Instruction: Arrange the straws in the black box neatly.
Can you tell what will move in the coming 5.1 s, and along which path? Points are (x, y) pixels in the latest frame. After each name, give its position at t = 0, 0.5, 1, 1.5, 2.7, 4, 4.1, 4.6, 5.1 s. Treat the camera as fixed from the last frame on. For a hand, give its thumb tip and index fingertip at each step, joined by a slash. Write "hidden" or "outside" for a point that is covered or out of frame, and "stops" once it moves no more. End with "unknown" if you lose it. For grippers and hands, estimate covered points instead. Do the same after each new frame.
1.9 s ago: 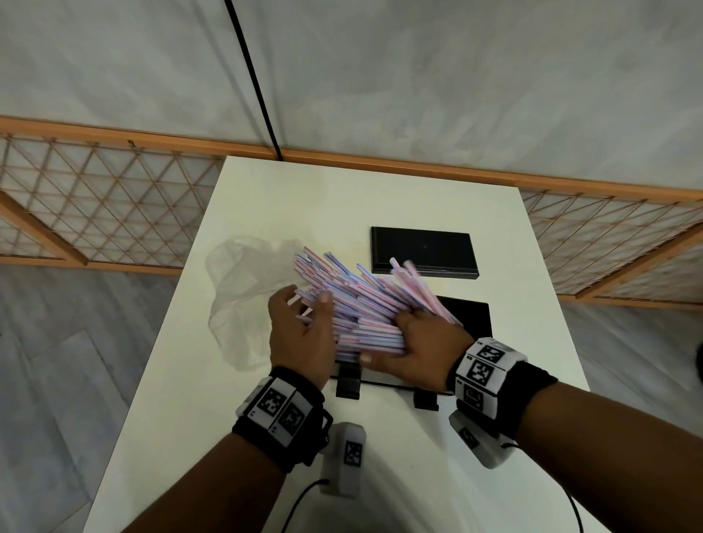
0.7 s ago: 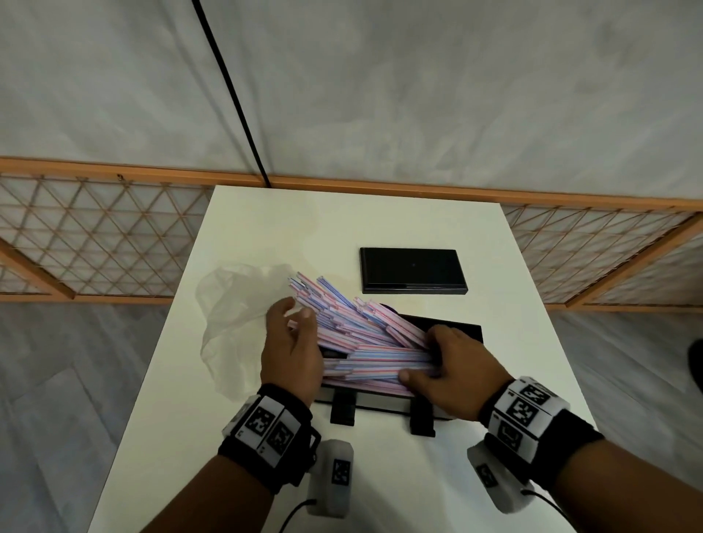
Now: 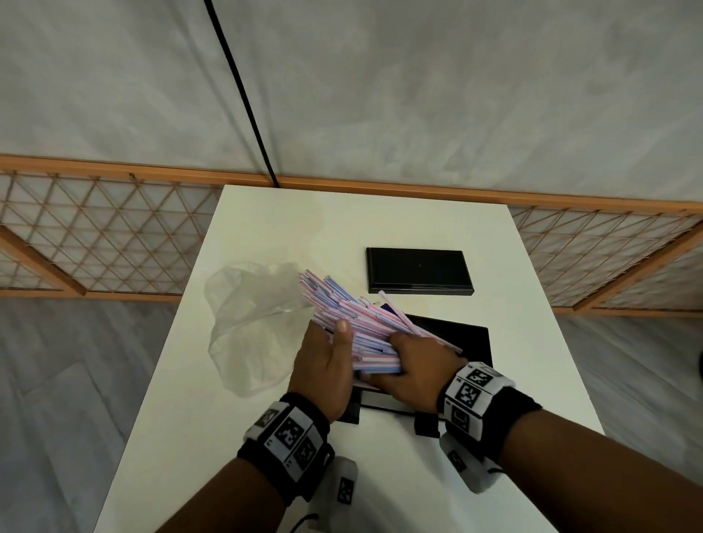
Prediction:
bundle of pink and blue striped straws: (365, 330) (371, 341) (376, 342) (372, 342) (374, 351) (381, 351) (382, 352) (376, 352) (381, 356)
left hand: (341, 310)/(353, 310) (340, 317)/(339, 316) (351, 317)/(351, 316) (352, 317)/(343, 321) (336, 338)/(344, 349) (340, 317)/(336, 328) (344, 318)/(339, 328) (355, 330)/(347, 328) (351, 333)/(343, 325)
right hand: (361, 374)/(375, 351) (412, 390)/(421, 355) (381, 399)/(394, 352) (374, 412)/(393, 366) (391, 423)/(397, 388) (407, 412)/(416, 374) (404, 426)/(402, 369) (383, 422)/(399, 369) (408, 419)/(421, 360)

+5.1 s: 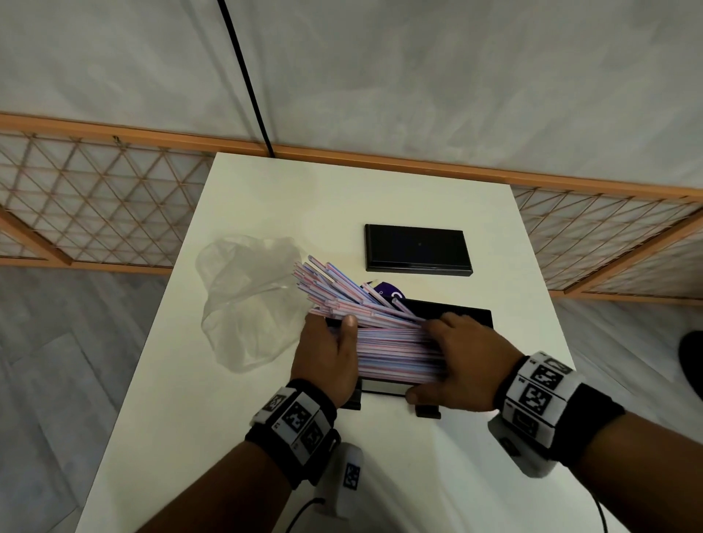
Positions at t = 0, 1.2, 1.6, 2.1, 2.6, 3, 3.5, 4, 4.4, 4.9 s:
bundle of pink and blue striped straws: (380, 335) (389, 333) (377, 329) (371, 315) (373, 335) (371, 329) (372, 336) (377, 342) (376, 346) (389, 355)
left hand: (350, 311)/(341, 303) (375, 263)/(368, 276) (339, 278)/(343, 282) (345, 264)/(338, 270) (309, 270)/(322, 283) (354, 281)/(342, 286) (326, 290)/(318, 294) (324, 291)/(306, 285) (328, 295)/(306, 285) (381, 303)/(386, 311)
right hand: (407, 399)/(420, 339) (384, 391)/(410, 315) (365, 361)/(381, 298) (368, 336)/(365, 300) (362, 360)/(390, 323) (353, 349)/(362, 316) (355, 363)/(379, 328) (367, 387)/(391, 325) (367, 398)/(386, 338) (370, 398)/(388, 346)

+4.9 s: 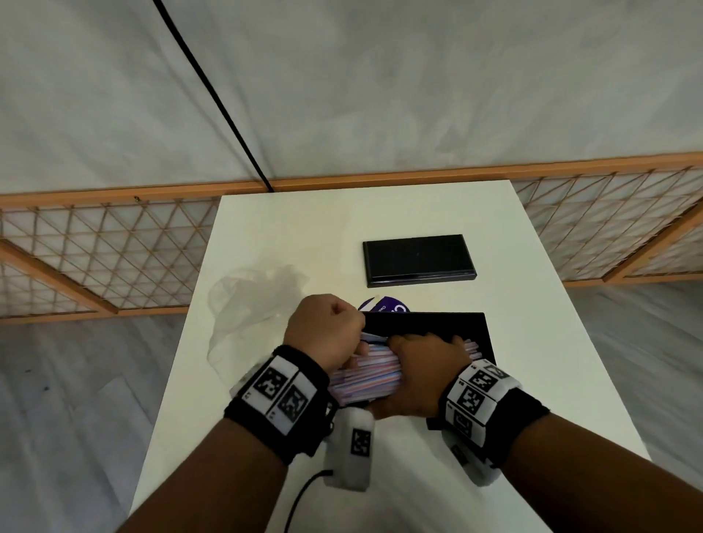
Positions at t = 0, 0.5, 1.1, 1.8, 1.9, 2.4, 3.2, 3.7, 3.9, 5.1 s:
bundle of pink and blue striped straws: (379, 370) (392, 366) (387, 362) (401, 354) (397, 356) (393, 368) (372, 366) (382, 364) (389, 359) (392, 365)
left hand: (363, 320)/(367, 327) (361, 320)/(372, 324) (357, 321)/(362, 327) (378, 299)/(380, 310) (380, 299)/(382, 310) (356, 301)/(359, 304) (318, 316)/(315, 323) (379, 307)/(375, 320) (380, 327)/(383, 324) (377, 325)/(375, 331)
right hand: (364, 415)/(385, 360) (378, 414)/(392, 343) (371, 412)/(387, 349) (388, 404)/(388, 344) (389, 401)/(391, 342) (380, 409)/(391, 343) (365, 414)/(380, 353) (374, 416)/(379, 354) (384, 392)/(381, 342) (388, 430)/(390, 358)

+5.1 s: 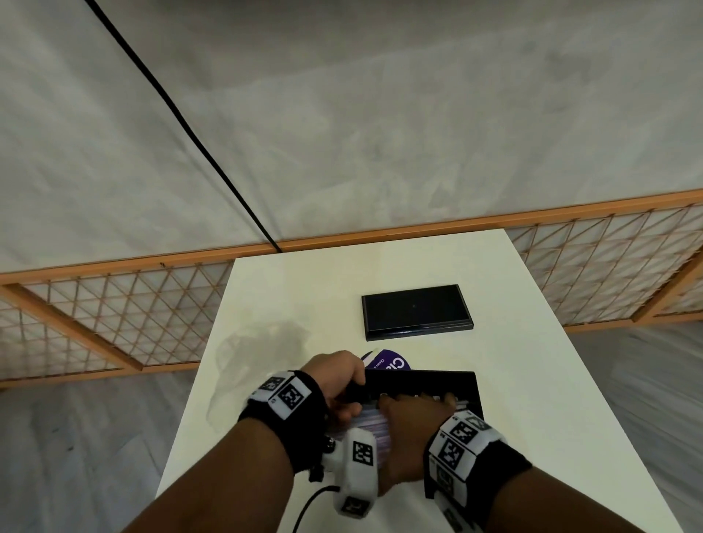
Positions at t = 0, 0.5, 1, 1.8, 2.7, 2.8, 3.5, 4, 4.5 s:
bundle of pink and blue striped straws: (376, 424) (375, 426) (373, 435) hidden hidden (374, 410) (373, 435) (370, 439) (355, 441)
right hand: (369, 494)/(378, 416) (384, 459)/(382, 408) (372, 494)/(377, 416) unknown

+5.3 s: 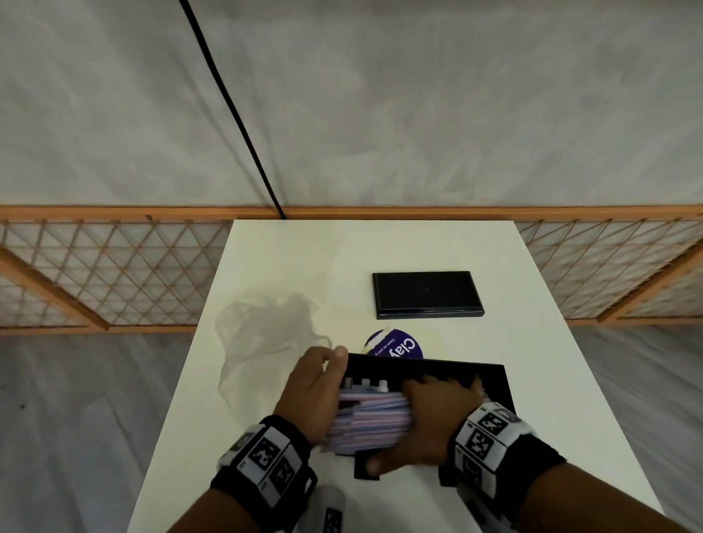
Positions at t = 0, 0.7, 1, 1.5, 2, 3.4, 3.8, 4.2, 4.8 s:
bundle of pink and blue striped straws: (384, 418) (410, 410) (420, 414) (424, 425) (423, 436) stops
left hand: (343, 346)/(348, 363) (402, 408)/(394, 374) (411, 472)/(406, 386) (417, 465)/(408, 400) (412, 468)/(398, 406) (412, 487)/(399, 424) (411, 485)/(397, 423) stops
right hand: (365, 471)/(390, 406) (404, 469)/(423, 390) (410, 491)/(419, 384) (414, 486)/(419, 401) (419, 494)/(427, 414) (424, 505)/(426, 430) stops

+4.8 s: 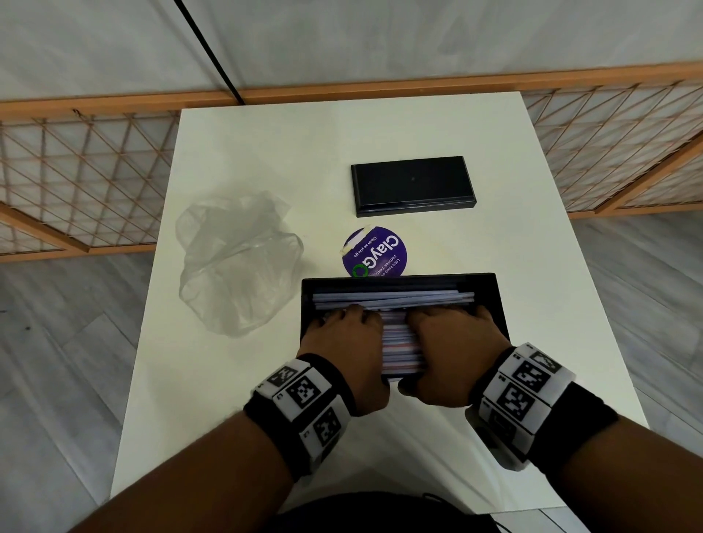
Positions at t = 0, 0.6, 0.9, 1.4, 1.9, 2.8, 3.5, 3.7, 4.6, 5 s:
left hand: (384, 373)/(376, 322) (384, 374)/(376, 325) (387, 369)/(378, 326) (384, 370)/(377, 326) (392, 372)/(384, 326) (387, 378)/(383, 331) (389, 383)/(388, 333) (389, 378)/(387, 335) (388, 383)/(381, 342) (386, 384)/(379, 345)
right hand: (399, 387)/(403, 328) (398, 389)/(407, 336) (400, 387)/(409, 338) (401, 386)/(408, 341) (402, 389)/(415, 340) (409, 386)/(416, 348) (406, 388)/(414, 352) (407, 387)/(414, 350) (407, 386)/(419, 357) (408, 383)/(419, 360)

